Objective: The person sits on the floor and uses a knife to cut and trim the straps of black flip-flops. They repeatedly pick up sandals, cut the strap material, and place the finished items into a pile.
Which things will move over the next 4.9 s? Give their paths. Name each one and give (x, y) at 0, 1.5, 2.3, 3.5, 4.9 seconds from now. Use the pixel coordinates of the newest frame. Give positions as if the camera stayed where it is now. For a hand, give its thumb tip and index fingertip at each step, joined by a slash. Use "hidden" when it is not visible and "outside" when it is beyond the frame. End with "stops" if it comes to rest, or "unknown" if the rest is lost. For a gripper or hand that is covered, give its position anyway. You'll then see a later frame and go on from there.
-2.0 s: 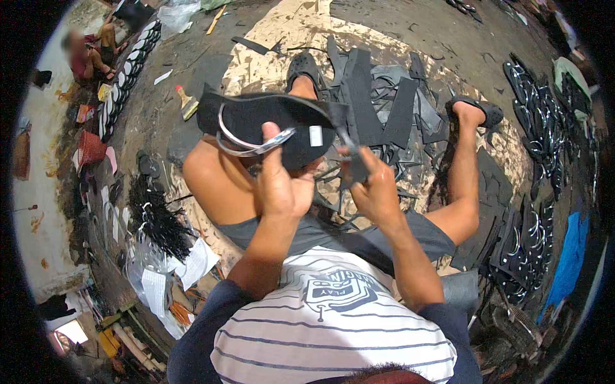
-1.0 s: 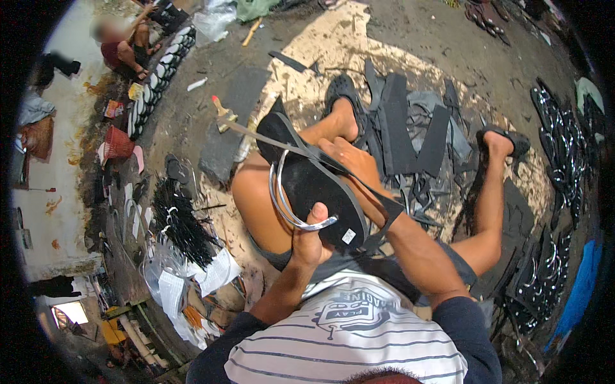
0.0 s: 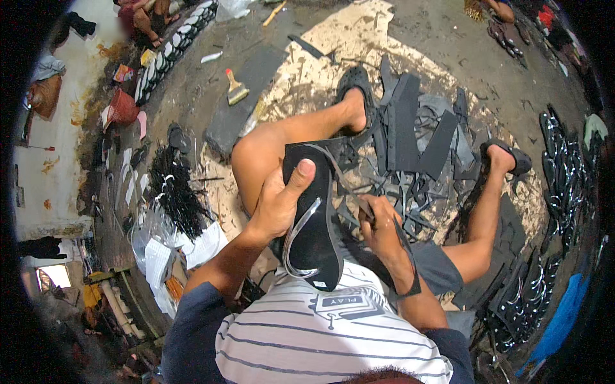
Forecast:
long knife with wooden handle: (350, 190) (297, 182) (385, 124) (537, 246) hidden
black flip-flop with silver straps: (311, 217) (321, 218) (319, 85) hidden hidden
thin curved black rubber trimming: (409, 261) (468, 227) hidden hidden hidden
left hand: (306, 159)/(319, 165) (341, 211)/(347, 201) (365, 123)/(358, 109) (374, 166)/(372, 168) (375, 227)/(377, 209)
right hand: (364, 209)/(363, 195) (364, 198)/(338, 172) (401, 171)/(404, 137) (526, 239)/(525, 239) (480, 147)/(484, 149)

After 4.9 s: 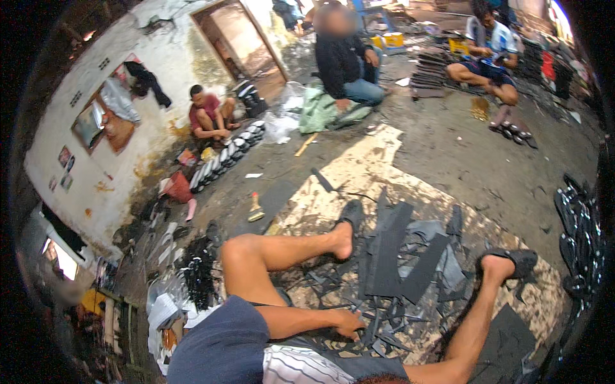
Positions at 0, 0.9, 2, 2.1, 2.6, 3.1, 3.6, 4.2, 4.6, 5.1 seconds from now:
black rubber sheet of flip-flops: hidden (570, 259) (396, 249) (407, 251) (422, 240) (423, 259) (453, 246) (434, 221) (454, 266) (461, 316)
black flip-flop with silver straps: hidden hidden hidden hidden hidden hidden hidden hidden (350, 241) (415, 283)
left hand: (355, 340)/(366, 325) (396, 310)/(410, 301) (356, 311)/(364, 292) (380, 287)/(387, 268) (408, 251)/(406, 228) (427, 269)/(437, 249) (476, 222)/(483, 206) (381, 203)/(377, 202) (331, 223)/(355, 227) (397, 290)/(401, 297)
right hand: (488, 258)/(494, 259) (529, 312)/(555, 299) (376, 335)/(380, 315) (386, 321)/(393, 314) (387, 298)/(403, 271) (439, 261)/(444, 263) (473, 243)/(484, 235) (416, 269)/(411, 265) (490, 290)/(499, 281) outside

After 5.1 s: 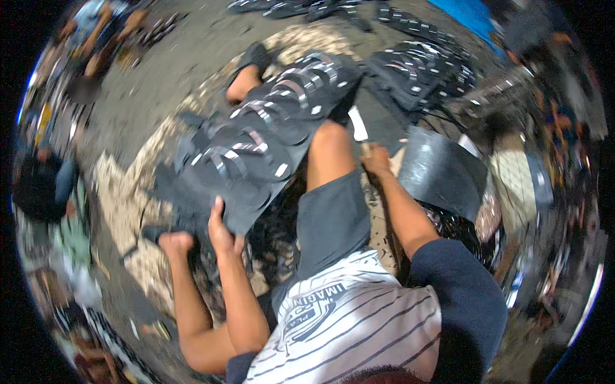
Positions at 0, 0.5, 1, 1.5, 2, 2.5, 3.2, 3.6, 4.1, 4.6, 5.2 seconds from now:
long knife with wooden handle: (363, 137) (294, 224) (247, 214) (200, 202) (303, 186) (259, 202) (186, 228) (261, 274) (197, 314) (179, 222) (237, 268)
black rubber sheet of flip-flops: (264, 130) (263, 140) (256, 144) (259, 139) (271, 133) (262, 148) (274, 132) stops
black flip-flop with silver straps: (221, 178) (230, 182) (225, 182) (227, 180) (241, 189) (217, 197) (197, 295) (208, 338) (209, 337) (169, 328) (182, 319)
long dark grey rubber strip: hidden (204, 203) (202, 204) (170, 262) (152, 238) stops
left hand: (218, 197)/(229, 193) (235, 213)/(244, 223) (234, 215)/(243, 225) (154, 277)/(175, 249) (247, 183)/(255, 196) (216, 196)/(230, 191) (179, 300)/(189, 282) (178, 315)/(193, 305) (215, 313)/(218, 304) (200, 304)/(191, 279) (200, 316)/(200, 295)
right hand: (360, 157)/(371, 148) (301, 244)/(297, 223) (256, 229)/(259, 218) (195, 210)/(200, 206) (312, 213)/(313, 197) (264, 207)/(269, 197) (204, 267)/(199, 251) (288, 277)/(271, 269) (215, 301)/(201, 292) (189, 261)/(190, 251) (254, 271)/(233, 263)

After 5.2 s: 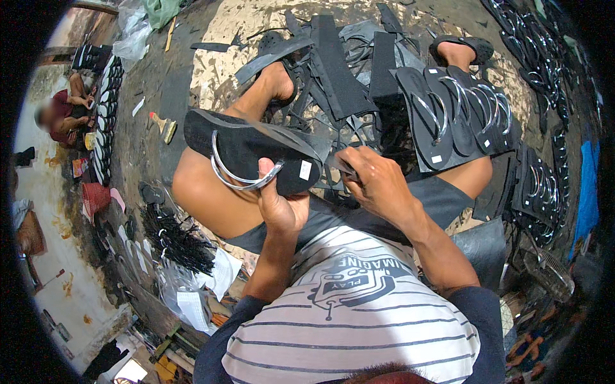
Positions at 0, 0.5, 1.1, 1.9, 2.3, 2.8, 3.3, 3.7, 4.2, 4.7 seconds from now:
long knife with wooden handle: (329, 160) (293, 144) (304, 151) (316, 160) (265, 179) (297, 161) (326, 145) (385, 143) (494, 163) (421, 166)
black flip-flop with silver straps: (255, 154) (256, 165) (260, 171) (263, 221) (259, 222) (308, 200) (254, 153) (333, 81) hidden hidden
left hand: (256, 163)/(278, 146) (262, 186)/(286, 163) (267, 184)/(285, 167) (270, 166)/(283, 159) (293, 197)/(301, 186) (224, 211)/(282, 169) (267, 141)/(285, 130) (304, 114)/(325, 110) (408, 104)/(406, 107) (401, 93)/(397, 97)
right hand: (349, 182)/(345, 157) (314, 168)/(304, 144) (237, 102)/(236, 88) (352, 176)/(339, 158) (330, 172)/(305, 151) (370, 136)/(324, 103) (357, 178)/(349, 153) (369, 94)/(367, 107) (479, 176)/(479, 165) (417, 173)/(426, 167)

